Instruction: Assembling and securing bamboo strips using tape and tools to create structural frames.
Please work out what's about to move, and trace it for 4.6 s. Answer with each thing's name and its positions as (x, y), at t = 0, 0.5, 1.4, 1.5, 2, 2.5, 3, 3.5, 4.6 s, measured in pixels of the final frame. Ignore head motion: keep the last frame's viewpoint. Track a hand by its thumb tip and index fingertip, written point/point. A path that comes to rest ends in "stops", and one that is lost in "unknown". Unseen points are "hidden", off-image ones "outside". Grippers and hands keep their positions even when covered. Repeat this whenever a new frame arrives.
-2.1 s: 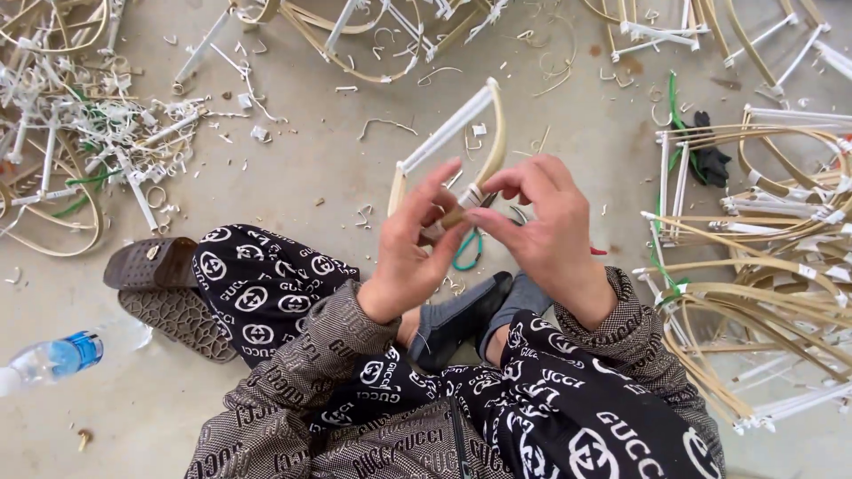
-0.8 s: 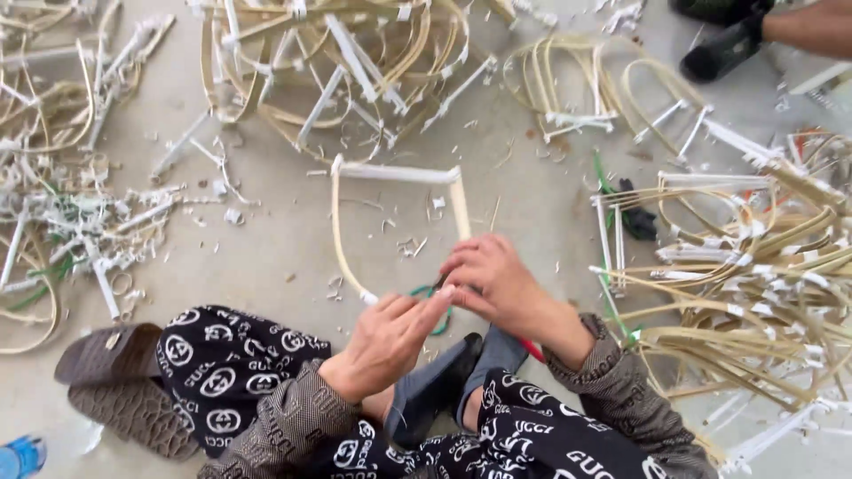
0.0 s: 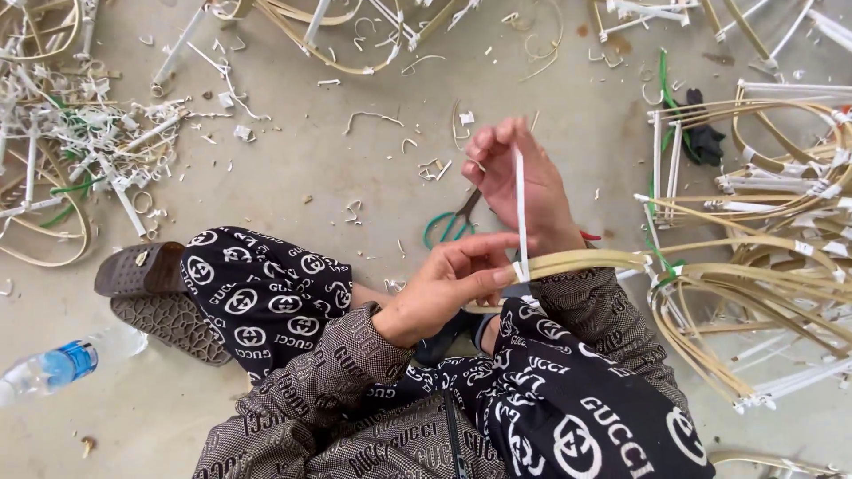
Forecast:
U-shaped bamboo frame with white crossbars: (572, 263) (479, 161) (459, 159) (441, 156) (494, 190) (465, 217) (480, 199) (445, 174) (452, 231)
white binding strip: (520, 213) (467, 188) (449, 186) (447, 186) (477, 222) (476, 217) (476, 211) (498, 265) (519, 262)
left hand: (507, 276)/(523, 252) (457, 223)/(468, 184) (452, 227)/(457, 183) (451, 226)/(455, 184) (464, 242)/(447, 187) (469, 256)/(482, 219) (458, 232)/(470, 216) (456, 230)/(462, 215) (449, 254)/(469, 229)
right hand: (528, 122)/(504, 145) (477, 213)/(488, 193) (491, 214)/(486, 211) (475, 213)/(483, 195) (492, 180)/(482, 181) (465, 222)/(454, 223) (517, 212)/(509, 208) (487, 226)/(482, 226) (486, 259)/(489, 229)

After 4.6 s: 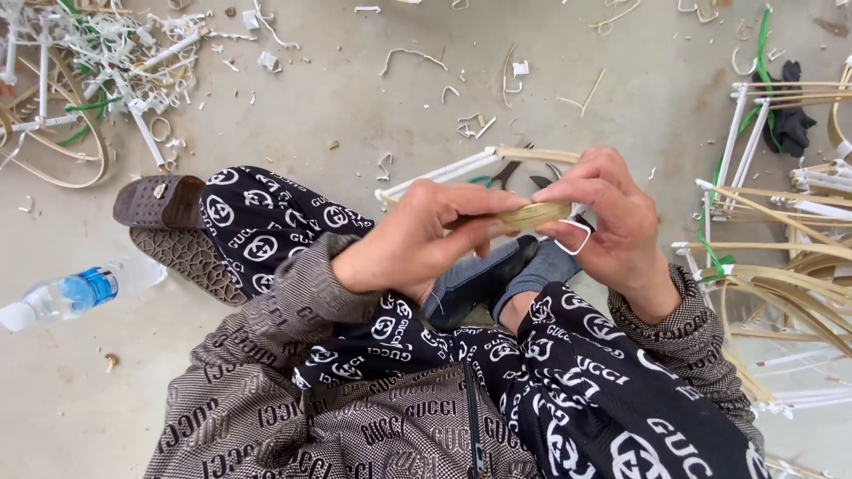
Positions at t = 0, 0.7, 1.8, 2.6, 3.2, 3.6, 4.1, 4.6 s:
U-shaped bamboo frame with white crossbars: (499, 193) (499, 195) (508, 160) (504, 171) (497, 170) (514, 161) (517, 152) (514, 150)
white binding strip: (572, 237) (567, 237) (509, 196) (543, 210) (518, 186) (515, 191) (535, 200) (524, 147)
left hand: (493, 219)/(520, 193) (496, 234)/(525, 211) (484, 192)/(501, 148) (499, 205)/(517, 180) (505, 202)/(516, 190) (507, 175)/(504, 189) (502, 160)/(505, 158) (504, 159)/(510, 155)
right hand: (534, 229)/(544, 195) (532, 230)/(538, 193) (511, 203)/(503, 194) (553, 195)/(559, 171) (531, 203)/(520, 191) (523, 199)/(524, 187) (561, 229)/(570, 218) (697, 215)/(705, 212)

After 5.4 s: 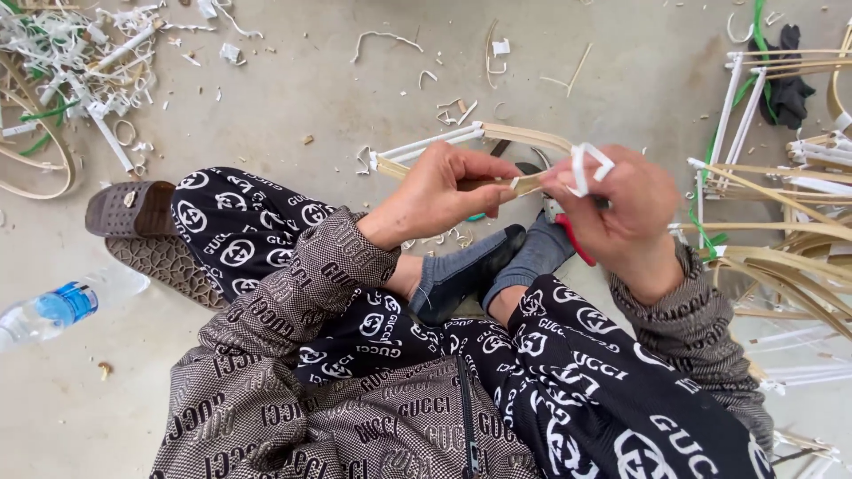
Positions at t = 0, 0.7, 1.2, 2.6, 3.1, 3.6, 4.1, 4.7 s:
U-shaped bamboo frame with white crossbars: (490, 162) (474, 176) (483, 150) (478, 176) (488, 147) (471, 164) (471, 166) (494, 87)
white binding strip: (586, 169) (512, 202) (514, 177) (516, 175) (511, 182) (522, 180) (520, 198) (508, 171)
left hand: (507, 190)/(518, 178) (503, 226)/(508, 209) (497, 173)/(498, 177) (508, 227)/(522, 213) (506, 157)/(500, 166) (501, 194)/(519, 192) (501, 218)/(514, 182) (491, 171)/(495, 155)
right hand: (545, 180)/(574, 180) (505, 172)/(522, 180) (536, 155)/(547, 149) (510, 189)/(512, 195) (516, 174)/(514, 172) (513, 171)/(520, 167) (512, 178)/(514, 186) (603, 165)/(579, 192)

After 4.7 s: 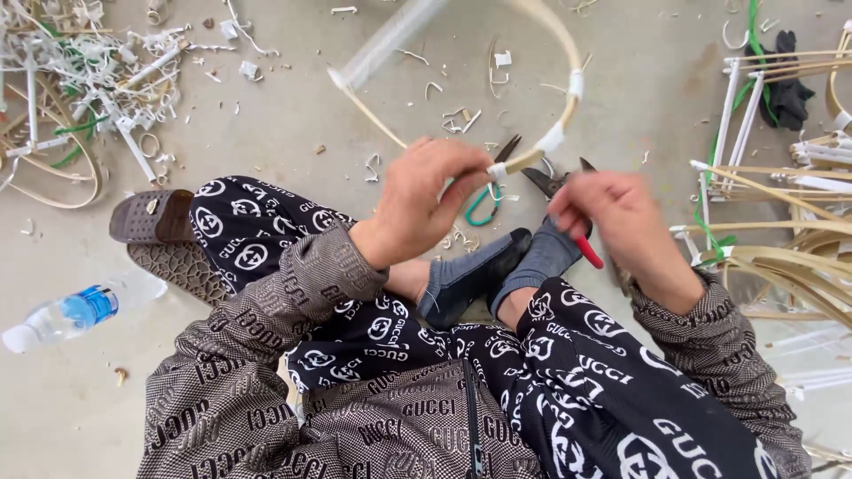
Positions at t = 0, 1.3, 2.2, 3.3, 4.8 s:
U-shaped bamboo frame with white crossbars: (479, 93) (481, 120) (525, 135) (616, 160) (636, 152)
white binding strip: (497, 176) (523, 124) (501, 142) (505, 155) (515, 156)
left hand: (480, 176)/(483, 160) (498, 143)/(501, 128) (486, 150)/(497, 136) (497, 154)/(506, 142) (505, 154)/(518, 143)
right hand: (592, 165)/(570, 193) (551, 110)/(538, 112) (512, 139)/(511, 128) (514, 152)/(517, 147) (522, 157)/(525, 147)

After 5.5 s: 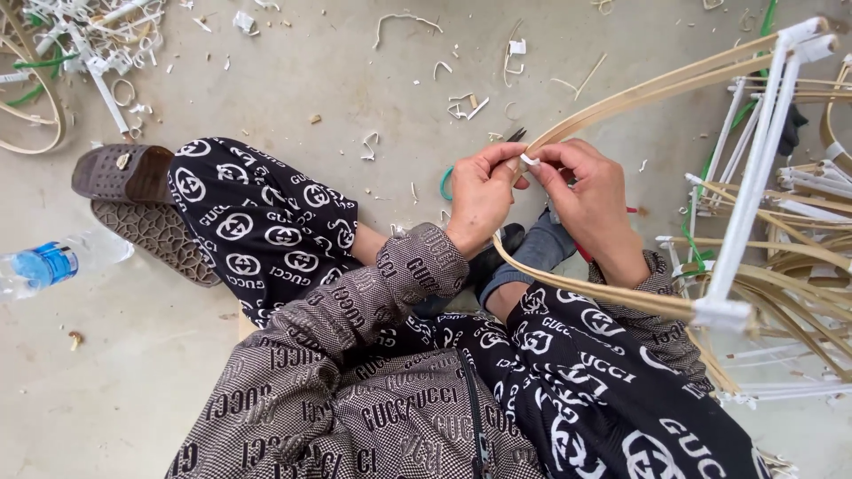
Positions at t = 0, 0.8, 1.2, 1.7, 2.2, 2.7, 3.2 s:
U-shaped bamboo frame with white crossbars: (652, 180) (646, 180) (643, 191) (659, 230) (582, 105) (487, 90) (496, 75)
white binding strip: (528, 161) (518, 156) (514, 159) (521, 154) (495, 84) (487, 139) hidden
left hand: (515, 158)/(526, 149) (509, 152)/(524, 145) (508, 147)/(518, 139) (512, 145)/(525, 135) (479, 92)/(478, 9) (504, 148)/(513, 85) (494, 149)/(499, 127)
right hand: (535, 166)/(534, 155) (513, 181)/(525, 157) (513, 186)/(541, 159) (523, 196)/(514, 183) (510, 222)/(505, 206) (487, 181)/(495, 156) (491, 206)/(492, 209)

